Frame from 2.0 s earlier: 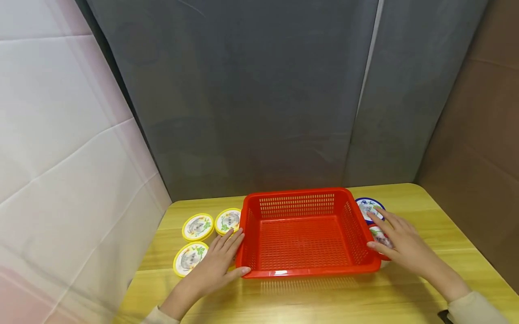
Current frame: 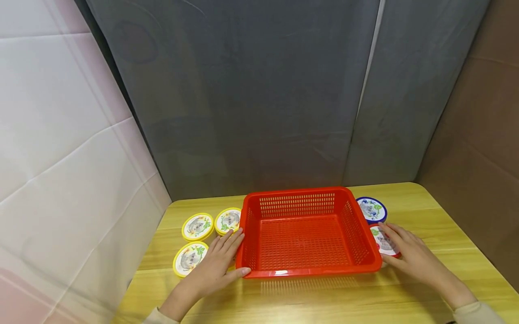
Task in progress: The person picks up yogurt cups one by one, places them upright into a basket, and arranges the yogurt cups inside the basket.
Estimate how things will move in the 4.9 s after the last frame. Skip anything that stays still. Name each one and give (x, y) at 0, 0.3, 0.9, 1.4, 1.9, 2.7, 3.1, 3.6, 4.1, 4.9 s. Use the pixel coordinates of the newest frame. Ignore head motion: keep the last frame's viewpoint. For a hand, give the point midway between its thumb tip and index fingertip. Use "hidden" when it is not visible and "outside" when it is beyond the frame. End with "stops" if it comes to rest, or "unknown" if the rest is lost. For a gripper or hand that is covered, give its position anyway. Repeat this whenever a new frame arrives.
red-lidded strawberry yogurt cup: (384, 241) (389, 242) (397, 238) (399, 227) (394, 219) (375, 210) (354, 212) (329, 222) (304, 234) (277, 246)
right hand: (365, 239) (369, 238) (380, 234) (382, 219) (379, 213) (358, 206) (338, 208) (313, 218) (289, 231) (263, 242)

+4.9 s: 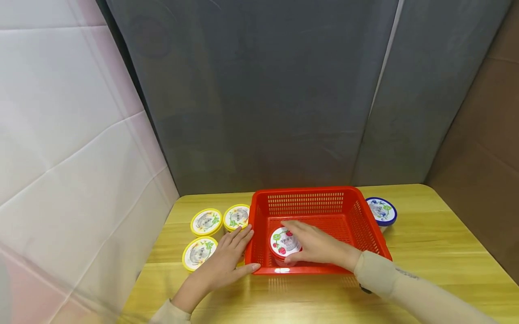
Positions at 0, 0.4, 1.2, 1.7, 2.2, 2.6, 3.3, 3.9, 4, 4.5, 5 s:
right hand: (271, 239) (267, 241) (263, 243) (263, 242) (276, 231) (291, 226) (317, 219) (348, 198) (354, 196) (366, 199) (366, 208)

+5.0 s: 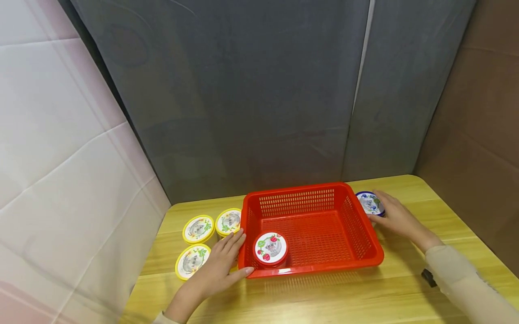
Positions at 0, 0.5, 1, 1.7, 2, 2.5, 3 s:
blue-lidded blueberry yogurt cup: (371, 204) (370, 205) (374, 205) (384, 201) (386, 199) (385, 192) (380, 186)
right hand: (357, 203) (356, 204) (360, 204) (372, 197) (373, 196) (373, 189) (367, 185)

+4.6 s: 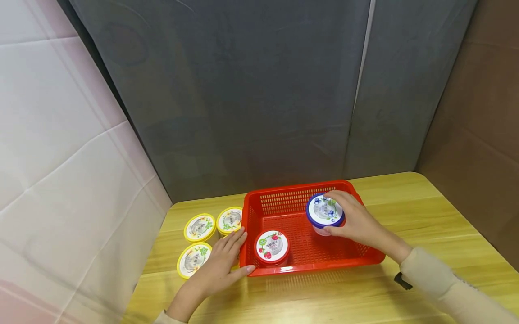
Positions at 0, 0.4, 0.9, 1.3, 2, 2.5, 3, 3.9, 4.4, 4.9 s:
blue-lidded blueberry yogurt cup: (325, 212) (320, 218) (313, 231) (311, 238) (309, 242) stops
right hand: (312, 212) (307, 219) (300, 231) (297, 237) (296, 240) (296, 240) (296, 240) (297, 239) (298, 238) (310, 232)

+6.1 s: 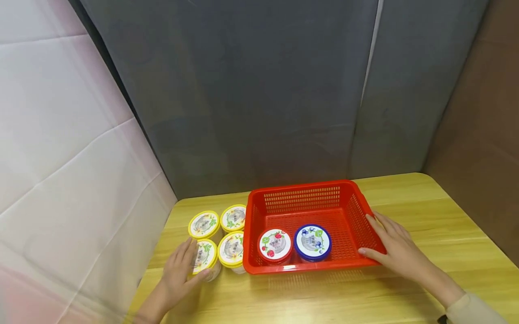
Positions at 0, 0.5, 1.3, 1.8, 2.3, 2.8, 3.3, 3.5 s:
yellow-lidded yogurt cup: (202, 257) (201, 258) (193, 255) (196, 247) (207, 230) (235, 215) (260, 212) (267, 211)
left hand: (194, 254) (191, 257) (182, 250) (185, 243) (196, 227) (224, 214) (249, 210) (256, 209)

